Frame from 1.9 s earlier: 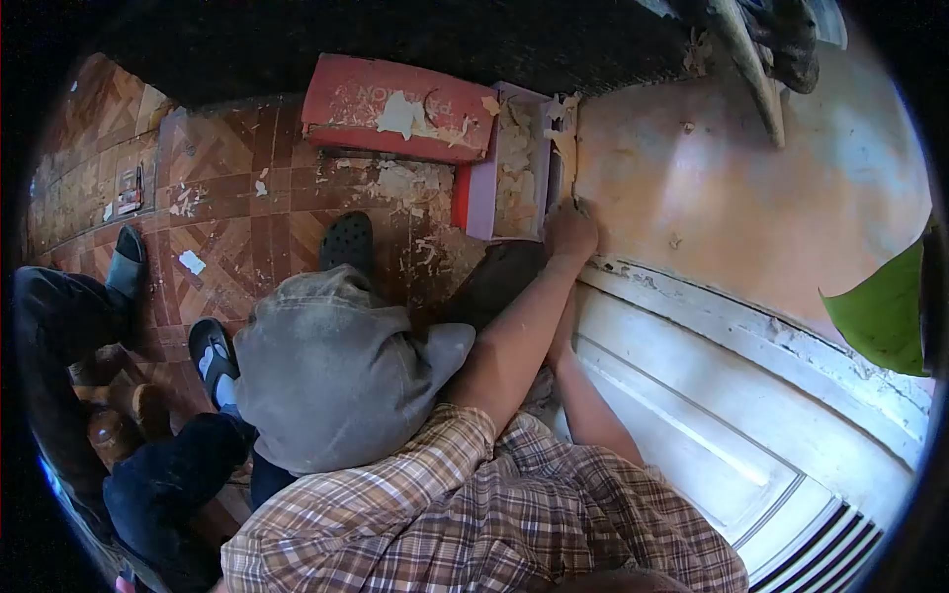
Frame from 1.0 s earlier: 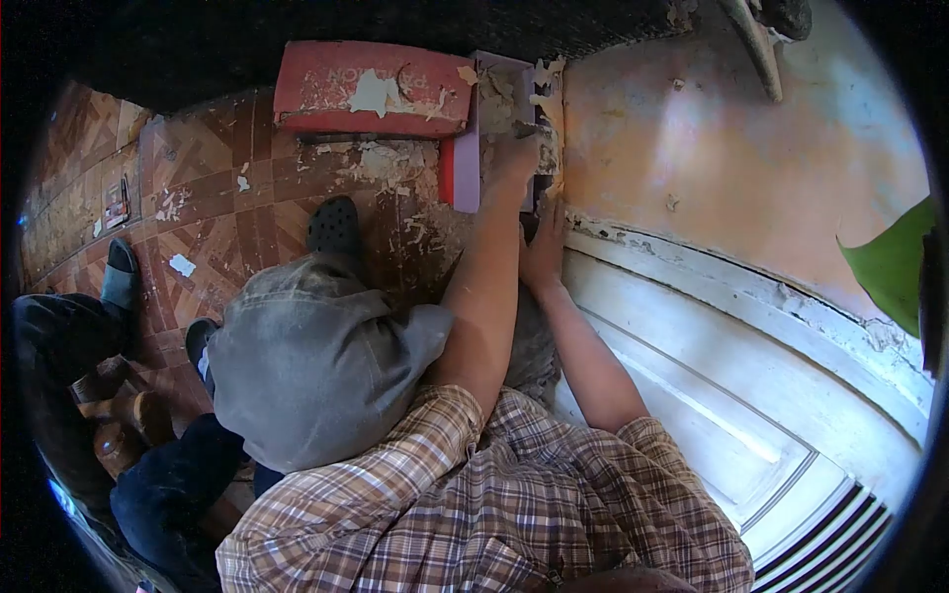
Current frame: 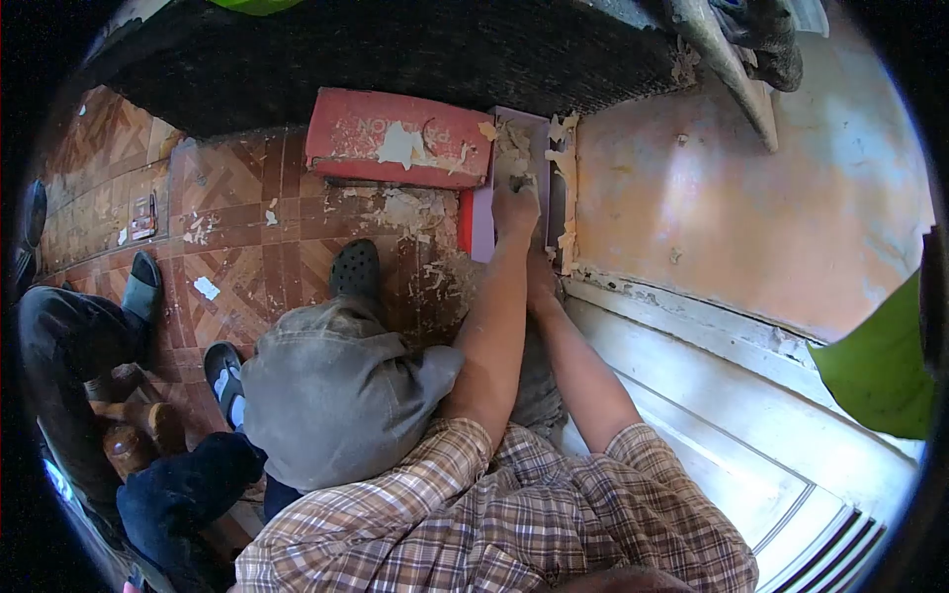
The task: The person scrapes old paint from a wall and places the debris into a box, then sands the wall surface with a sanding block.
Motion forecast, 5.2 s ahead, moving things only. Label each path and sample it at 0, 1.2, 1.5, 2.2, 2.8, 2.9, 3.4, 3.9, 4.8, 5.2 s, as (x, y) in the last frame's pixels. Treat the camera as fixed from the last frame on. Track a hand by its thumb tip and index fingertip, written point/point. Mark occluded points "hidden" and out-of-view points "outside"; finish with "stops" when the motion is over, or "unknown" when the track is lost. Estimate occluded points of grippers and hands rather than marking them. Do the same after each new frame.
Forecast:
small metal scraper blade: (520, 182) (492, 177) (497, 176) (539, 178) (557, 188) (558, 188) (554, 186) (562, 184) (552, 165) (562, 184)
open lilac cardboard box: (510, 175) (478, 180) (482, 183) stops
red shoebox lid with lettering: (400, 139) (353, 142) stops
long lilac cardboard strip: (560, 185) (552, 195) (553, 192) (559, 183) (556, 165) (555, 165) (549, 163) (549, 159) (533, 144) (532, 146)
left hand: (516, 188)/(508, 184) (497, 179)/(479, 172) (503, 166)/(477, 156) (542, 175)/(533, 172) (563, 188)/(543, 170) (564, 186)/(545, 171) (560, 188)/(548, 181) (573, 189)/(561, 184) (557, 174)/(550, 167) (469, 273)/(462, 259)
right hand: (499, 258)/(517, 241) (489, 257)/(494, 237) (540, 273)/(547, 249) (509, 274)/(537, 242) (517, 278)/(542, 258) (516, 278)/(539, 254) (519, 271)/(541, 260) (516, 282)/(538, 256) (505, 280)/(522, 258) (503, 246)/(522, 220)

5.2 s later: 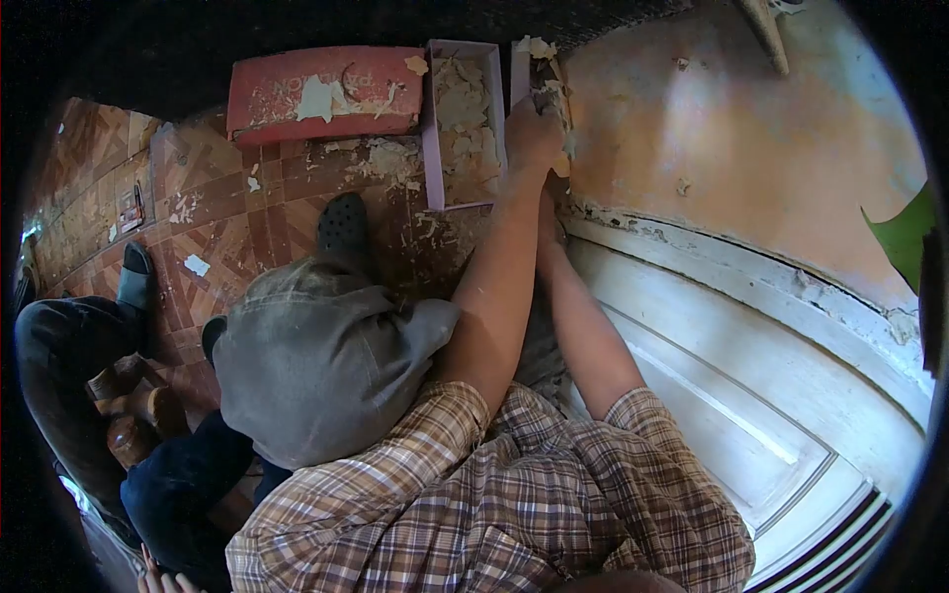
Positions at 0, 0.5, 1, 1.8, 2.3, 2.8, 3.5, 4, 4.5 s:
small metal scraper blade: (543, 101) (561, 118) (610, 141) (593, 137) (536, 109) (586, 125) (538, 97) (606, 114) (565, 105)
long lilac cardboard strip: (520, 82) (494, 124) stops
left hand: (441, 206)/(436, 193) (141, 530)/(131, 473) (623, 152)/(605, 140) (603, 149)/(587, 144) (547, 107)/(537, 111) (590, 142)/(583, 119) (544, 104)/(537, 93) (606, 117)/(588, 106) (578, 119)/(563, 121)
right hand: (494, 185)/(514, 158) (510, 160)/(522, 148) (659, 329)/(664, 302) (815, 357)/(842, 354) (820, 360)/(844, 353) stops

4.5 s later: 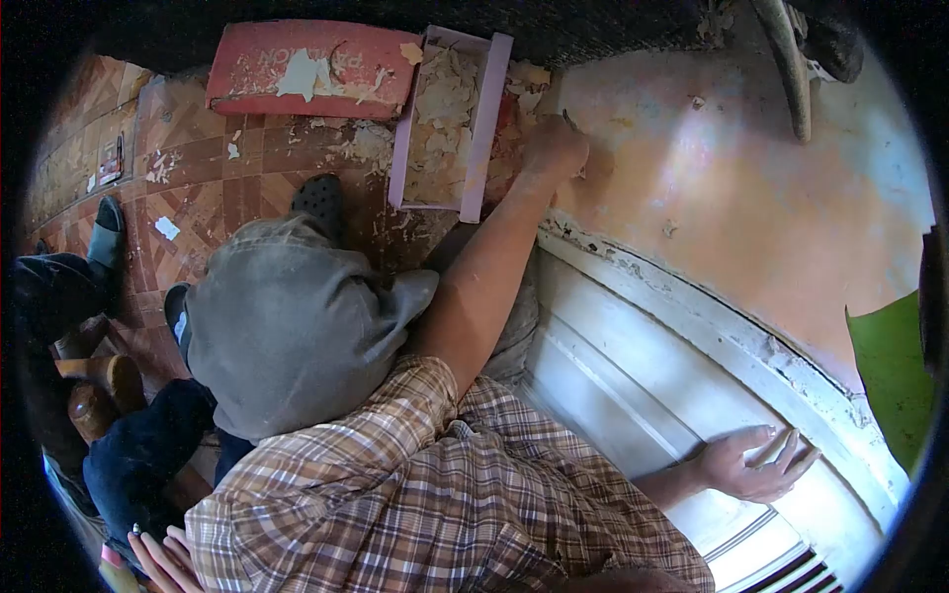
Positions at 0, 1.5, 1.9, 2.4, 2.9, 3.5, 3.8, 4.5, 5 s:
small metal scraper blade: (565, 119) (567, 132) (557, 136) (566, 136) (579, 152) (578, 145) (577, 142) (571, 117) (567, 100)
left hand: (575, 135)/(559, 134) (575, 147)/(562, 146) (565, 149)/(551, 152) (574, 150)/(568, 156) (581, 162)/(566, 158) (567, 147)/(553, 139) (581, 155)/(572, 137) (559, 125)/(540, 114) (576, 102)/(561, 94)

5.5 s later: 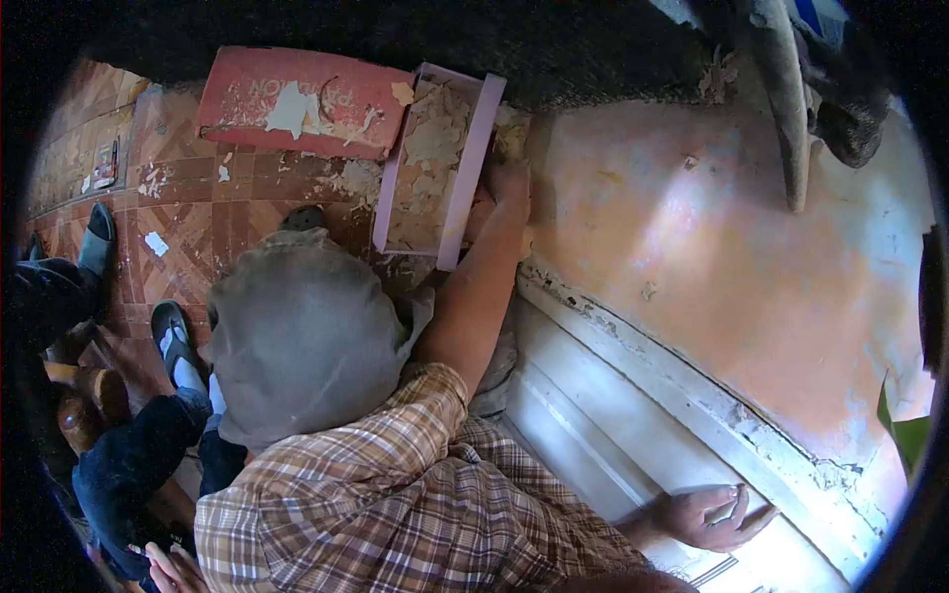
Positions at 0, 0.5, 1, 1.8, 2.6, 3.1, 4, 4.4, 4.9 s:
small metal scraper blade: (564, 166) (569, 187) (566, 194) (562, 204) hidden hidden (562, 202) (555, 204) (547, 206)
left hand: (515, 152)/(502, 152) (567, 202)/(558, 202) (515, 175)/(490, 166) (561, 227)/(551, 223) (524, 223)/(513, 213) (534, 225)/(523, 229) (565, 227)/(553, 223) (538, 223)/(527, 220) (528, 221)/(514, 209)

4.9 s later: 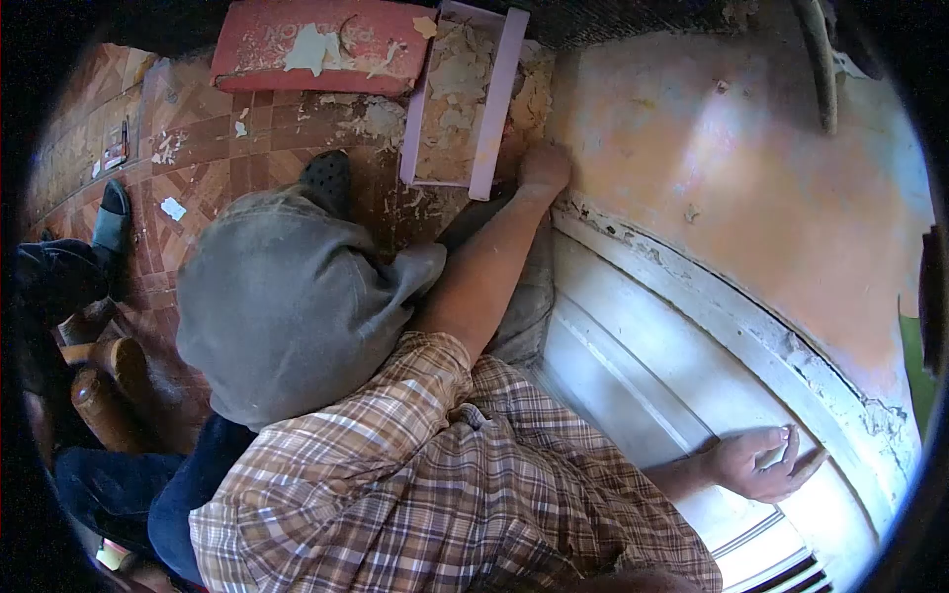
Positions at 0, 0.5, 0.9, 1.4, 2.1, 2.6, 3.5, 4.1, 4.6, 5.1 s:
small metal scraper blade: (578, 139) (570, 142) (569, 134) (568, 123) (568, 105) (568, 94) (702, 135) (737, 137) (767, 105) (749, 136)
left hand: (559, 157)/(544, 147) (568, 156)/(557, 141) (532, 135)/(519, 120) (573, 131)/(559, 124) (544, 110)/(529, 101) (565, 103)/(553, 98) (695, 152)/(705, 128) (748, 141)/(747, 108) (763, 121)/(771, 97) (739, 153)/(748, 126)

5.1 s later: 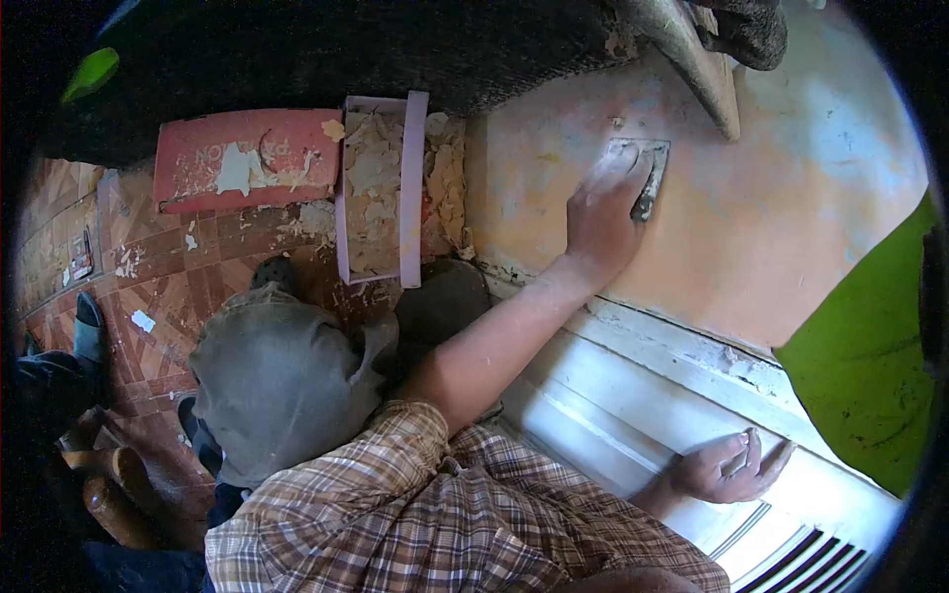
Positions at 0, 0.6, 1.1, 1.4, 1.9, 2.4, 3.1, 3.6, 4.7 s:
small metal scraper blade: (648, 170) (564, 138) (589, 132) (585, 152) (699, 185) (700, 185) (700, 130) (690, 119) (785, 209)
left hand: (642, 190)/(645, 161) (591, 147)/(585, 120) (559, 144)/(582, 129) (583, 155)/(587, 124) (693, 198)/(704, 163) (701, 195)/(707, 167) (710, 147)/(709, 125) (691, 141)/(690, 113) (779, 219)/(795, 192)

